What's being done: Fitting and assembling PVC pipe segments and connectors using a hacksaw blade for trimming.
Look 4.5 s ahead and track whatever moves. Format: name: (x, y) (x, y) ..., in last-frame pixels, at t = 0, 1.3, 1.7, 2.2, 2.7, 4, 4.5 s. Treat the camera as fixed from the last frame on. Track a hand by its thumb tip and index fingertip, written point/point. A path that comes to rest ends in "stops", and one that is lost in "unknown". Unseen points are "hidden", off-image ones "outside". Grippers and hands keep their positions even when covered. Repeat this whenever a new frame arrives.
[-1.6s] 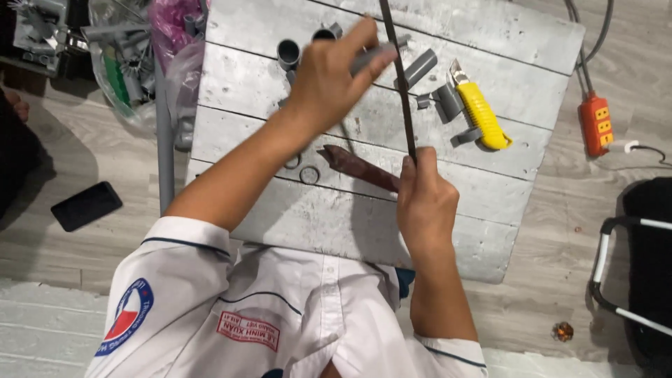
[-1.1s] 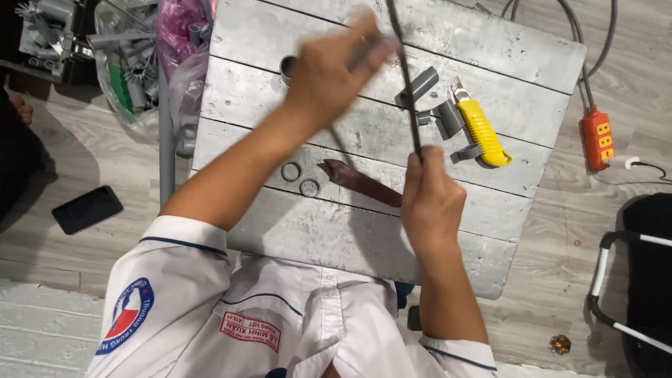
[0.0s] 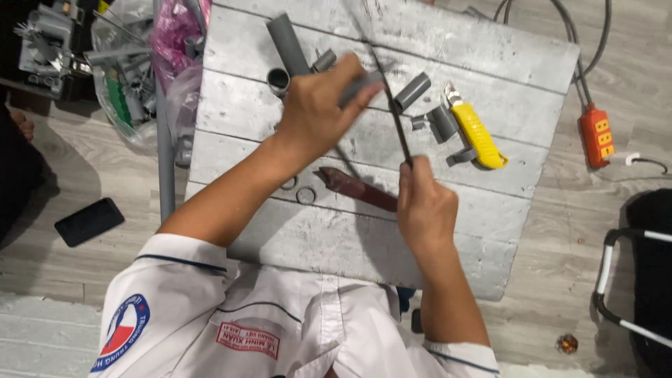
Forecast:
hacksaw blade: (386, 89) (383, 100) (383, 94) (388, 110) (388, 104) (377, 116) (366, 113)
short gray PVC pipe with a saw cut: (362, 84) (353, 104) (356, 91) (376, 128) (361, 132) (355, 115) (347, 95)
left hand: (382, 91)/(365, 84) (382, 113)/(368, 111) (371, 100)/(354, 101) (372, 110)/(370, 125) (356, 119)/(358, 124) (367, 124)/(356, 122) (344, 98)/(336, 99)
right hand: (407, 166)/(410, 173) (399, 178)/(405, 173) (396, 175)/(401, 169) (394, 178)/(392, 178) (405, 185)/(395, 180) (392, 179)/(381, 191) (386, 191)/(379, 204)

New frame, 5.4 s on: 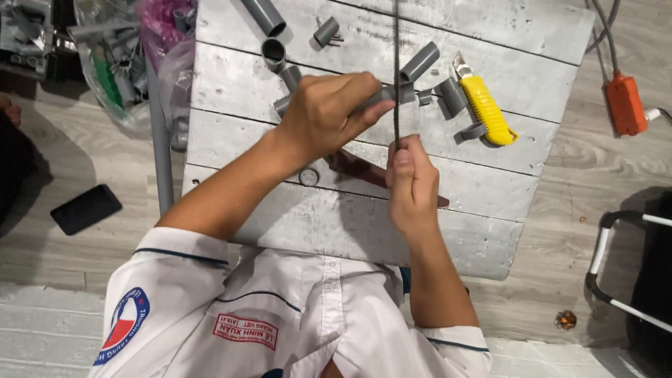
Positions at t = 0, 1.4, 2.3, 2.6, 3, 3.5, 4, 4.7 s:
hacksaw blade: (397, 71) (372, 43) (382, 60) (398, 54) (399, 58) (398, 59) (379, 65) (385, 68)
short gray PVC pipe with a saw cut: (378, 98) (368, 87) (367, 85) (374, 97) (376, 88) (380, 99) (361, 67) (371, 99)
left hand: (391, 99)/(370, 103) (370, 80)/(360, 93) (376, 82)/(361, 86) (386, 100)/(371, 99) (384, 79)/(369, 84) (388, 94)/(377, 98) (371, 62)/(355, 75) (380, 91)/(362, 103)
right hand: (405, 148)/(391, 165) (394, 125)/(381, 141) (401, 143)/(392, 165) (401, 141)/(387, 162) (403, 133)/(392, 158) (405, 137)/(388, 159) (390, 151)/(379, 165) (397, 142)/(387, 160)

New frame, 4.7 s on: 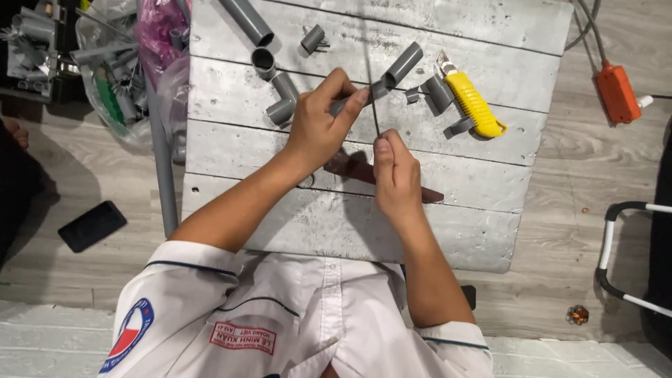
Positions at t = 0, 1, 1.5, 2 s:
hacksaw blade: (370, 69) (346, 75) (344, 72) (361, 66)
short gray PVC pipe with a saw cut: (357, 99) (329, 55) (331, 70) (349, 97)
left hand: (364, 90)/(349, 103) (326, 40)/(317, 59) (333, 58)/(319, 76) (360, 84)/(343, 98)
right hand: (386, 139)/(378, 157) (372, 155)/(368, 169) (375, 151)/(375, 147) (376, 141)/(379, 141)

